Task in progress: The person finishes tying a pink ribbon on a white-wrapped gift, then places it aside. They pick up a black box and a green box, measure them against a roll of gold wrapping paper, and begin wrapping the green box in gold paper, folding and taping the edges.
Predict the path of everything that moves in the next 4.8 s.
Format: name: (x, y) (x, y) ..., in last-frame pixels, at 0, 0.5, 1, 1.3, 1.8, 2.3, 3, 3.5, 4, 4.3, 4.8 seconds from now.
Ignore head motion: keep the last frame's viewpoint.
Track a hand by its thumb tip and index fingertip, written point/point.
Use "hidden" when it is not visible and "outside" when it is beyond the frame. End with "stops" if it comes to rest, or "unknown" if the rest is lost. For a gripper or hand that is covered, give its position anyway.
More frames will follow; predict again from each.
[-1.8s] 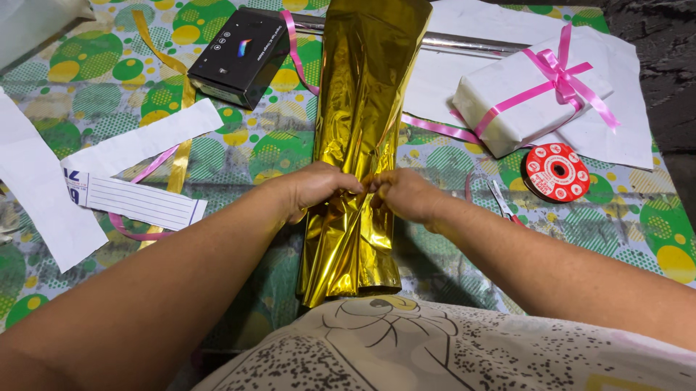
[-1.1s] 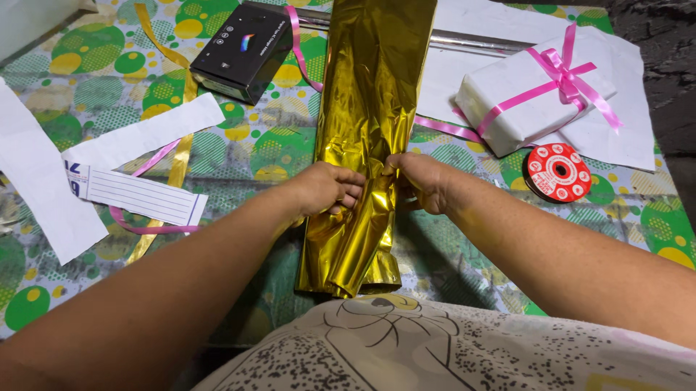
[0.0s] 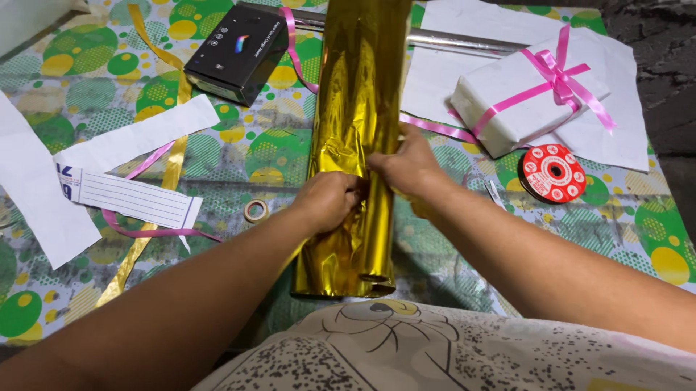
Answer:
gold wrapping paper: (355, 147) (353, 144) (354, 145) (355, 145) (356, 145) (355, 146) (300, 134) (299, 137) (291, 134) (283, 138) (272, 148)
green tissue box: hidden hidden hidden hidden hidden hidden (348, 168) (348, 168) (348, 168) (348, 168) (336, 186)
left hand: (355, 197)/(364, 190) (351, 200)/(348, 194) (368, 180)/(348, 180) (337, 173)/(334, 171) (336, 174)/(330, 166) (337, 172)/(334, 160) (228, 159)/(225, 145) (197, 170)/(168, 139) (229, 176)/(221, 181) (228, 176)/(216, 172) (216, 177)/(215, 186)
right hand: (370, 161)/(387, 129) (369, 193)/(363, 169) (368, 217)/(366, 205) (372, 185)/(379, 185) (360, 186)/(365, 197) (353, 186)/(361, 193) (248, 171)/(258, 176) (230, 186)/(240, 189) (231, 189)/(243, 193) (232, 187)/(245, 193) (318, 198)/(332, 156)

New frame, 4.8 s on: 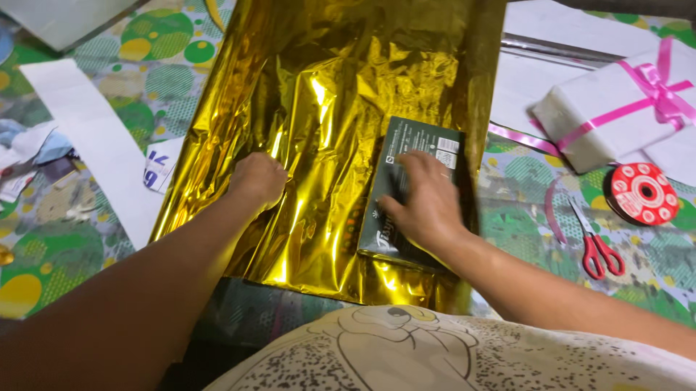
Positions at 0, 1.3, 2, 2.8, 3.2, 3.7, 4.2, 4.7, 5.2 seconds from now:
gold wrapping paper: (337, 147) (346, 130) (349, 132) (362, 133) (375, 144) (400, 144) (388, 142) (351, 139) (267, 149)
green tissue box: (411, 193) (638, 189) (621, 220) stops
left hand: (282, 171)/(280, 179) (301, 173)/(298, 176) (303, 175)/(302, 178) (305, 171)/(304, 172) (313, 173)/(311, 173) (340, 187)/(337, 189) (343, 208)/(341, 183) (328, 211)/(334, 188) (328, 213)/(335, 187)
right hand: (385, 203)/(403, 160) (654, 206)/(643, 217) outside (495, 189)/(516, 152) (542, 182)/(539, 175) (602, 131)/(590, 133) (560, 83)/(544, 83) (485, 71)/(466, 60) (232, 15)/outside

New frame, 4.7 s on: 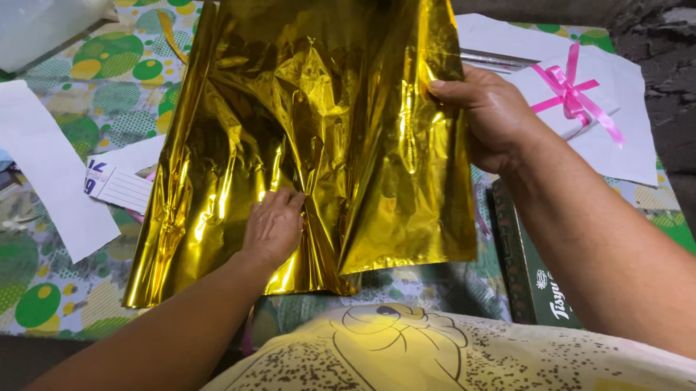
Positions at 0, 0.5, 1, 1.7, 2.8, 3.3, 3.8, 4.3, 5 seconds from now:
gold wrapping paper: (315, 147) (232, 156) (223, 147) (242, 153) (270, 155) (325, 148) (338, 153) (362, 155) (380, 167)
gold ribbon: (172, 38) (172, 38) (172, 38) (172, 38) (172, 38) (172, 38) (172, 38) (256, 117) (302, 121)
left hand: (295, 218)/(301, 195) (295, 219)/(302, 194) (309, 205)/(311, 184) (313, 248)/(312, 233) (193, 205)/(154, 203) (306, 179)/(309, 172) (261, 191)/(237, 190) (306, 158)/(291, 136) (294, 169)/(288, 168)
right hand: (433, 84)/(416, 74) (195, 26)/outside (349, 205)/(342, 209) (337, 180)/(334, 187) (377, 169)/(381, 172) (424, 161)/(426, 164) (451, 179)/(457, 184) (452, 186)/(454, 193) (459, 194)/(460, 201)

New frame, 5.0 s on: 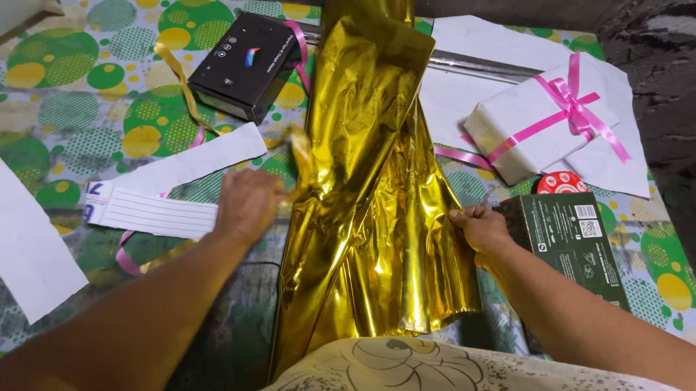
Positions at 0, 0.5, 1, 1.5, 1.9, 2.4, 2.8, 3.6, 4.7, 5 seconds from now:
gold wrapping paper: (370, 185) (367, 186) (370, 189) (349, 185) (340, 177) (328, 180) (319, 174) (320, 173) (309, 177) (310, 177)
black box: (245, 65) (231, 60) (185, 64) stops
gold ribbon: (291, 152) (285, 131) (198, 155) stops
left hand: (281, 197)/(273, 194) (269, 133)/(271, 100) (314, 166)/(317, 145) (273, 199)/(271, 152) (317, 192)/(310, 162) (231, 200)/(200, 157) (293, 160)/(282, 153) (239, 184)/(234, 182) (219, 240)/(185, 217) (214, 244)/(188, 202)
right hand: (452, 211)/(454, 218) (449, 211)/(451, 218) (448, 208)/(451, 215) (441, 206)/(443, 214) (435, 207)/(437, 213) (433, 214)/(435, 220) (429, 219)/(433, 226) (424, 214)/(428, 221) stops

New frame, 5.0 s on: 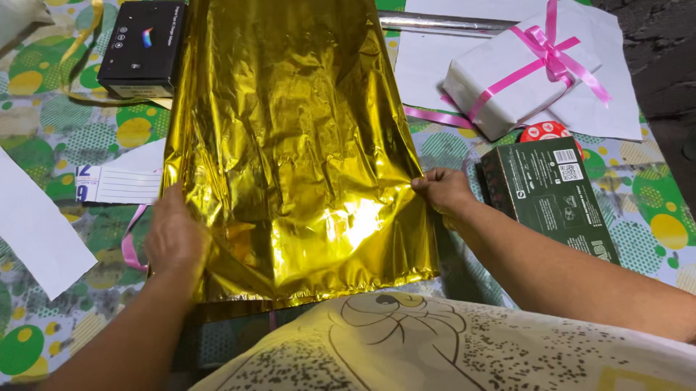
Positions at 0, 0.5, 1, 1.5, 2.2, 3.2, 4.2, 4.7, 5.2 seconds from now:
gold wrapping paper: (294, 152) (284, 152) (285, 134) (285, 123) (295, 148) (315, 164) (346, 146) stops
gold ribbon: (114, 101) (114, 101) (114, 101) (114, 101) (114, 101) (114, 101) (114, 101) (196, 176) (208, 170)
lined calendar paper scrap: (125, 186) (125, 186) (125, 186) (125, 186) (125, 186) (125, 186) (125, 186) (125, 186) (124, 210)
narrow white paper strip: (139, 157) (139, 157) (139, 157) (139, 157) (139, 157) (139, 157) (139, 157) (139, 157) (199, 165)
left hand: (206, 225)/(176, 187) (369, 264)/(375, 219) (406, 190)/(416, 157) (406, 195)/(414, 151) (359, 229)/(358, 190) (213, 220)/(199, 225) (310, 208)/(325, 207) (296, 230)/(290, 207) (207, 195)/(196, 173)
right hand: (413, 181)/(420, 185) (414, 177)/(419, 183) (416, 172)/(419, 174) (436, 238)/(446, 240) (452, 237)/(416, 204) (340, 233)/(346, 208) (332, 197)/(343, 212) (346, 194)/(350, 206) (350, 192)/(358, 205)

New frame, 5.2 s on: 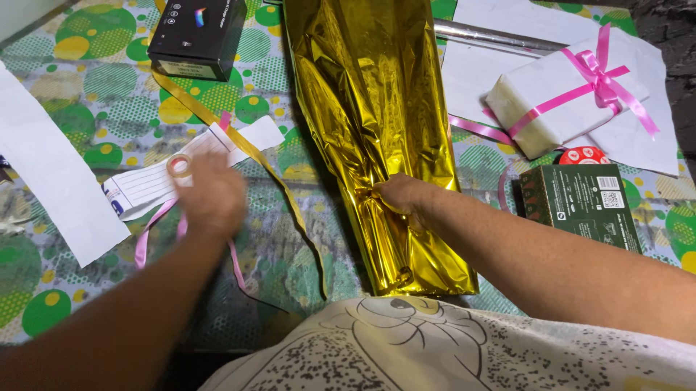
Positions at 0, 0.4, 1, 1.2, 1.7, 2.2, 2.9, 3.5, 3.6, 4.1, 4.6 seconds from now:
gold wrapping paper: (378, 141) (378, 141) (344, 144) (358, 143) (356, 139) (352, 144) (323, 146) (303, 150) (304, 151) stops
gold ribbon: (248, 149) (170, 154) (147, 115) stops
lined calendar paper scrap: (163, 179) (120, 197) (113, 188) stops
narrow white paper strip: (239, 143) (193, 144) (150, 170) stops
short pink ribbon: (152, 226) (202, 246) (159, 225) stops
small tape roll: (181, 167) (126, 173) (71, 183) stops
left hand: (236, 176)/(227, 154) (212, 176)/(206, 152) (256, 187)/(259, 171) (291, 189)/(285, 171) (285, 159)/(271, 154) (330, 162)/(337, 147) (314, 213)/(318, 188) (246, 203)/(238, 172) (229, 191)/(235, 159) (330, 262)/(316, 211) (328, 267)/(310, 217)
right hand: (374, 188)/(380, 202) (359, 188)/(370, 197) (362, 219)/(343, 211) (365, 224)/(348, 219) (356, 230)/(351, 224) (343, 237)/(324, 209) (350, 235)/(345, 226) (349, 235)/(342, 213) (354, 234)/(344, 210) (388, 252)/(397, 198) (400, 247)/(404, 196)

